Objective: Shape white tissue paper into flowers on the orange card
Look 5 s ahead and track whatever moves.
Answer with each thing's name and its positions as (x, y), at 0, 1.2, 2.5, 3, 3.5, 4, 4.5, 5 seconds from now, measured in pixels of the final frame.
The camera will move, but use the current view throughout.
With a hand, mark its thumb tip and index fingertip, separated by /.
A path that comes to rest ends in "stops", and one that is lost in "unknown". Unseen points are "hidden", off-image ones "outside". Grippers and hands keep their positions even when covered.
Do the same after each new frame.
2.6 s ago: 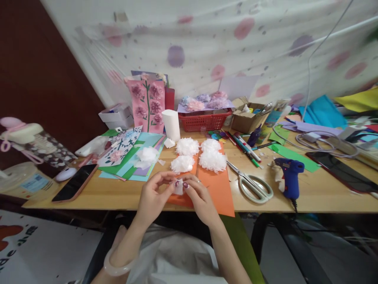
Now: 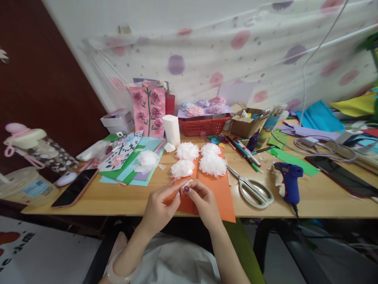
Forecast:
thin white tissue square: hidden hidden hidden (159, 167) (143, 158) hidden hidden hidden
left hand: (177, 193)/(188, 183) (169, 183)/(171, 182) (177, 185)/(176, 177) (158, 170)/(159, 162) (147, 158)/(150, 155) (178, 189)/(180, 187) (181, 189)/(177, 194) (181, 191)/(179, 193)
right hand: (185, 187)/(184, 191) (183, 191)/(184, 194) (185, 187)/(182, 196) (186, 186)/(184, 195) (185, 184)/(184, 194) (191, 181)/(183, 192) (186, 187)/(186, 192) (184, 188)/(186, 192)

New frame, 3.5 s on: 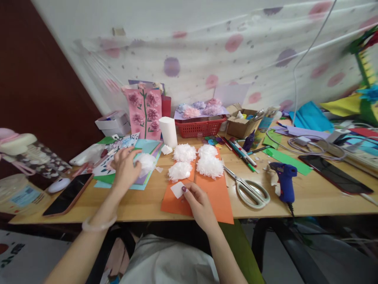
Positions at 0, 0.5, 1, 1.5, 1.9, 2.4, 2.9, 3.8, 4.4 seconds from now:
left hand: (145, 161)/(147, 157) (177, 192)/(178, 190) (179, 192)/(176, 197) (179, 193)/(178, 195) (176, 194)/(182, 191) (176, 195)/(173, 200) (176, 196)/(172, 198) (173, 198)/(175, 198) (174, 196)/(171, 199)
right hand: (183, 187)/(183, 197) (189, 183)/(182, 194) (184, 190)/(184, 194) (183, 190)/(185, 194) (182, 190)/(184, 195) (182, 191)/(181, 199) (181, 193)/(179, 200) stops

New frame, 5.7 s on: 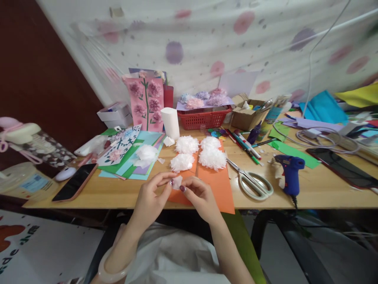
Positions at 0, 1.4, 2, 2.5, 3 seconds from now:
small stack of white tissue squares: (177, 183) (178, 193) (180, 193) (147, 150) hidden
thin wooden toothpick: hidden hidden hidden (196, 173) (205, 168)
left hand: (171, 182)/(175, 176) (150, 142)/(144, 138) (177, 190)/(174, 194) (152, 143)/(151, 142) (190, 163)/(193, 157)
right hand: (181, 187)/(180, 190) (181, 183)/(179, 187) (186, 178)/(186, 178) (203, 170)/(198, 174) (207, 168)/(202, 183)

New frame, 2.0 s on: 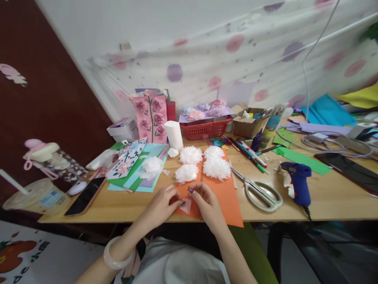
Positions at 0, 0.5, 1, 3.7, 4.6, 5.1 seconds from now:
blue hot glue gun: (298, 179) (298, 179) (298, 179) hidden (196, 159) (202, 159)
small stack of white tissue squares: (185, 206) (152, 163) hidden hidden hidden hidden
thin wooden toothpick: hidden (201, 185) (208, 179) hidden hidden hidden
left hand: (183, 203)/(180, 207) (157, 156)/(156, 155) (194, 174)/(197, 168) (189, 170)/(193, 169) (188, 167)/(189, 169) (186, 168)/(189, 168)
right hand: (190, 190)/(190, 190) (207, 181)/(203, 185) (211, 180)/(206, 195) unknown

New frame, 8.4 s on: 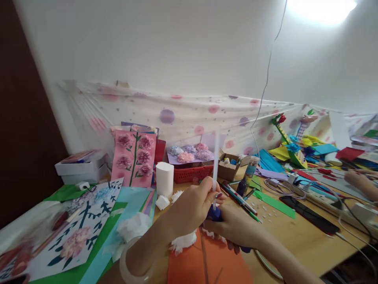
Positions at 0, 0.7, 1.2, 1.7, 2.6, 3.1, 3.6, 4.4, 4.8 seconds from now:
blue hot glue gun: (215, 215) (214, 214) (230, 226) (227, 241) (223, 244) (218, 241) (218, 237) (226, 242) (230, 251)
long translucent glue stick: (216, 167) (233, 183) (297, 227) (290, 246) (296, 261) (300, 257) (305, 258) (315, 271) (323, 272)
left hand: (216, 191)/(217, 195) (216, 201)/(212, 203) (174, 231)/(180, 231) (177, 245)/(181, 229) (188, 234)/(192, 228) (185, 228)/(187, 229) (184, 227)/(185, 227) (232, 219)/(243, 227) (254, 245)/(256, 248)
right hand: (201, 221)/(211, 231) (196, 219)/(208, 230) (218, 219)/(229, 248) (215, 232)/(227, 258) (212, 238)/(225, 267) (207, 234)/(205, 247) (208, 231)/(207, 247) (209, 234)/(215, 252) (207, 236)/(217, 256)

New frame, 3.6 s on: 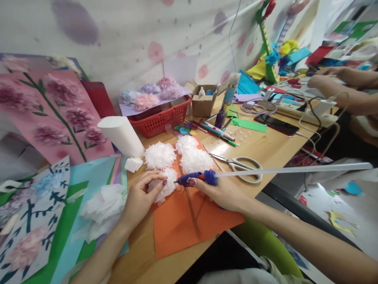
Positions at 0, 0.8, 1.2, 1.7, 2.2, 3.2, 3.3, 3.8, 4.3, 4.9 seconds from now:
blue hot glue gun: (201, 178) (209, 179) (214, 185) (206, 174) (204, 174) (204, 174) (203, 175) (203, 179) (203, 181) (205, 178)
long translucent glue stick: (294, 170) (303, 178) (316, 177) (291, 156) (276, 155) (276, 157) (275, 158) (276, 163) (273, 165) (277, 166)
left hand: (164, 180)/(165, 180) (213, 160)/(228, 164) (241, 177)/(244, 180) (180, 150)/(178, 149) (148, 170)/(151, 170) (151, 172)/(153, 173) stops
right hand: (189, 178)/(191, 189) (190, 180)/(199, 191) (188, 182)/(202, 193) (193, 174)/(204, 188) (192, 173)/(202, 188) (191, 173)/(199, 188) (189, 176)/(195, 188) (189, 181)/(203, 195) (190, 183)/(199, 195) (193, 179)/(197, 189)

